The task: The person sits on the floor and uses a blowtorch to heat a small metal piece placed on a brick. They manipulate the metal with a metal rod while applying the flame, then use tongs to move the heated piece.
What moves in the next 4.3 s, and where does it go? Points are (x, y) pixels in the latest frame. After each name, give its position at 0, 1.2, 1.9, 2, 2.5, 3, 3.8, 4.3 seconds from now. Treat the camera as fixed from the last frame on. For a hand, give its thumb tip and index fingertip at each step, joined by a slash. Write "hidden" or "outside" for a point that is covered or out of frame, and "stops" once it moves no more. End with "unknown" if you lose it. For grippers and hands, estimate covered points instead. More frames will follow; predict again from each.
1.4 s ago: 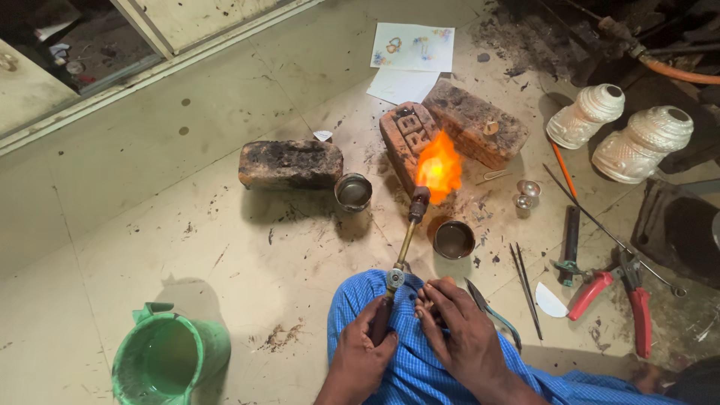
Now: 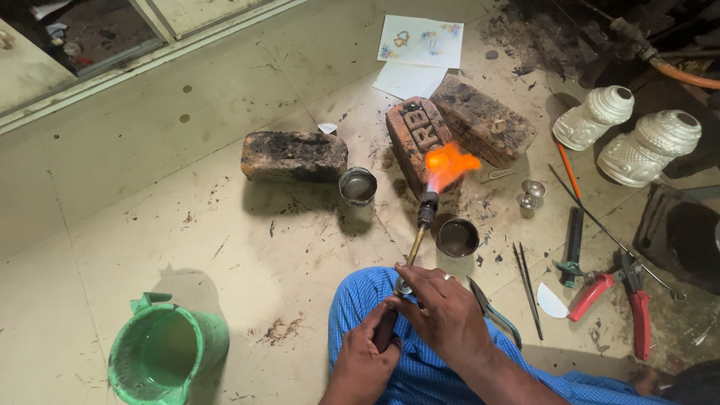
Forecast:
brass blowtorch with wooden handle: (407, 268) (394, 288) (370, 307) (368, 301) (363, 285) (372, 277) (379, 276) (393, 266)
long metal rod with looped end: (610, 235) (610, 235) (610, 235) (610, 235) (610, 235) (610, 235) (618, 232) (614, 221)
thin orange stick: (569, 171) (569, 171) (592, 160) (599, 164) outside hidden hidden hidden
left hand: (399, 340)/(394, 293) (383, 354)/(377, 310) (379, 321)/(381, 305) (379, 320)/(381, 305) (379, 309)/(383, 297) (372, 305)/(379, 295) (378, 330)/(371, 297) (388, 335)/(381, 296)
right hand: (393, 302)/(401, 266) (633, 252)/(635, 231) (586, 180)/(592, 178) (597, 188)/(602, 185) outside (618, 278)/(637, 269) (655, 255)/(665, 246) (457, 269)/(439, 269)

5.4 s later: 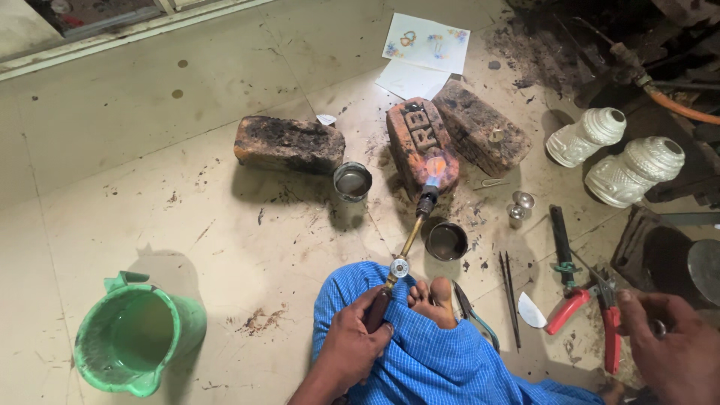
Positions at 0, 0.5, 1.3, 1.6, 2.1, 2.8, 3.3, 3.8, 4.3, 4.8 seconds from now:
brass blowtorch with wooden handle: (402, 261) (401, 261) (396, 261) (398, 264) (397, 263) (402, 265) (400, 268) (392, 274) (398, 280) (400, 283)
long metal rod with looped end: (616, 292) (615, 279) (608, 325) (543, 318) (412, 304) (428, 305) (588, 298) (566, 291) (560, 287) (559, 277)
left hand: (390, 327)/(388, 288) (389, 330)/(386, 289) (387, 329)/(382, 288) (388, 330)/(383, 291) (388, 332)/(382, 295) (389, 335)/(389, 293) (388, 335)/(383, 297) (385, 339)/(380, 299) (382, 350)/(381, 305) (382, 357)/(379, 305)
right hand: (629, 308)/(642, 315) (659, 320)/(658, 329) (617, 325)/(627, 337) (654, 333)/(636, 329) (377, 285)/(386, 245) (394, 293)/(400, 265) (603, 337)/(595, 320) (581, 325)/(574, 301) (576, 315)/(571, 291) (575, 300)/(568, 280)

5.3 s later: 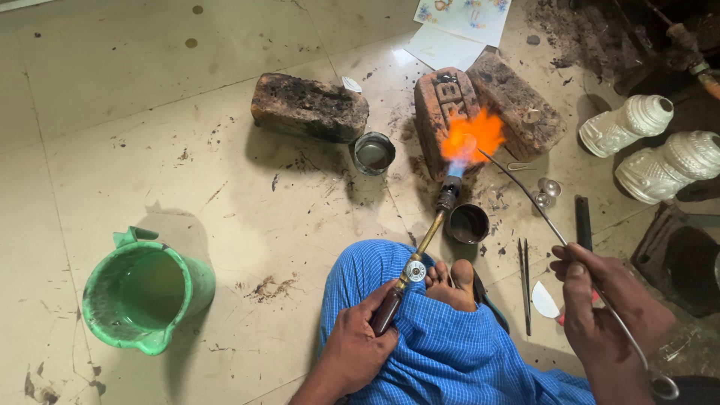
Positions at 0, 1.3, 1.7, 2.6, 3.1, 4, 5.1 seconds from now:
brass blowtorch with wooden handle: (417, 261) (421, 262) (421, 261) (399, 249) (417, 259) (419, 258) (420, 253)
long metal rod with looped end: (571, 252) (565, 253) (551, 243) (570, 244) (559, 246) (546, 242) (571, 250)
right hand: (575, 264)/(571, 246) (562, 252)/(557, 240) (548, 247)/(545, 234) (575, 253)/(569, 244) (554, 251)/(551, 237) (534, 244)/(537, 230) (569, 256)/(566, 239)

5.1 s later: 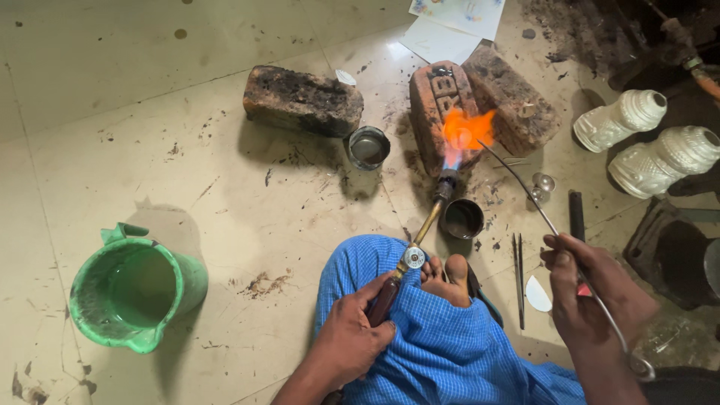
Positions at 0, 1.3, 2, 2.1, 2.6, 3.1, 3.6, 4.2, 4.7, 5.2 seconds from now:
long metal rod with looped end: (564, 244) (533, 237) stops
right hand: (562, 250)/(559, 233) (524, 240)/(525, 226) stops

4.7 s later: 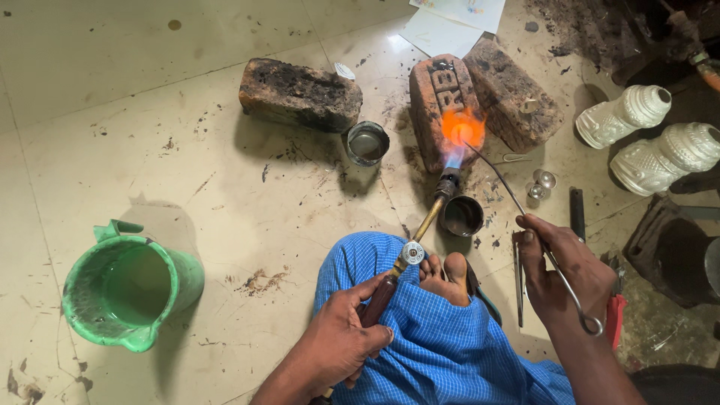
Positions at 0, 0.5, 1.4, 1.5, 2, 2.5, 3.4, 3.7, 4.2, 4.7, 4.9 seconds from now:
brass blowtorch with wooden handle: (413, 244) (414, 244) (413, 244) (412, 243) (402, 239) (393, 234) (413, 252) (414, 252) (380, 222) (412, 254) (414, 254)
long metal rod with looped end: (532, 227) (533, 229) (532, 233) (532, 233) (528, 227) (525, 227) (527, 237) (533, 235) (552, 251) (524, 230) (522, 236)
left hand: (387, 336)/(391, 272) (386, 336)/(388, 272) (384, 336)/(389, 272) (384, 334)/(390, 270) (385, 330)/(384, 270) (374, 329)/(377, 264) (384, 347)/(394, 282) (384, 346)/(394, 282) (373, 321)/(367, 257) (390, 347)/(396, 286) (392, 345)/(399, 283)
right hand: (524, 233)/(526, 219) (524, 234)/(526, 219) (525, 238)/(525, 223) (524, 238)/(527, 222) (519, 233)/(521, 218) (516, 232)/(519, 218) (517, 240)/(522, 226) (524, 242)/(528, 227) (550, 263)/(549, 247) (516, 238)/(518, 219) (516, 246)/(519, 225)

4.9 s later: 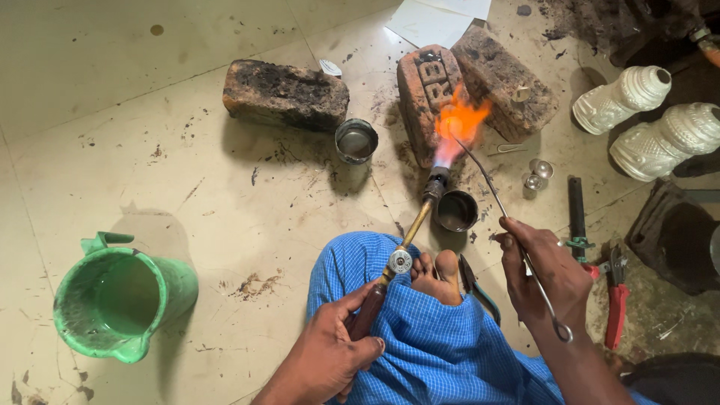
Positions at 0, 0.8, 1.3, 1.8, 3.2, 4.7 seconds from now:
brass blowtorch with wooden handle: (403, 250) (306, 212) (343, 230) (494, 185) (503, 179) (492, 179)
long metal rod with looped end: (511, 227) (477, 289) (429, 254) (669, 276) (632, 263) (638, 180)
left hand: (383, 343)/(389, 280) (332, 310)/(318, 238) (344, 317)/(337, 259) (480, 265)/(476, 218) (481, 248)/(471, 204) (473, 247)/(461, 201)
right hand: (505, 238)/(507, 216) (479, 306)/(476, 278) (437, 296)/(432, 257) (667, 277)/(664, 261) (646, 267)/(639, 256) (637, 204)/(644, 190)

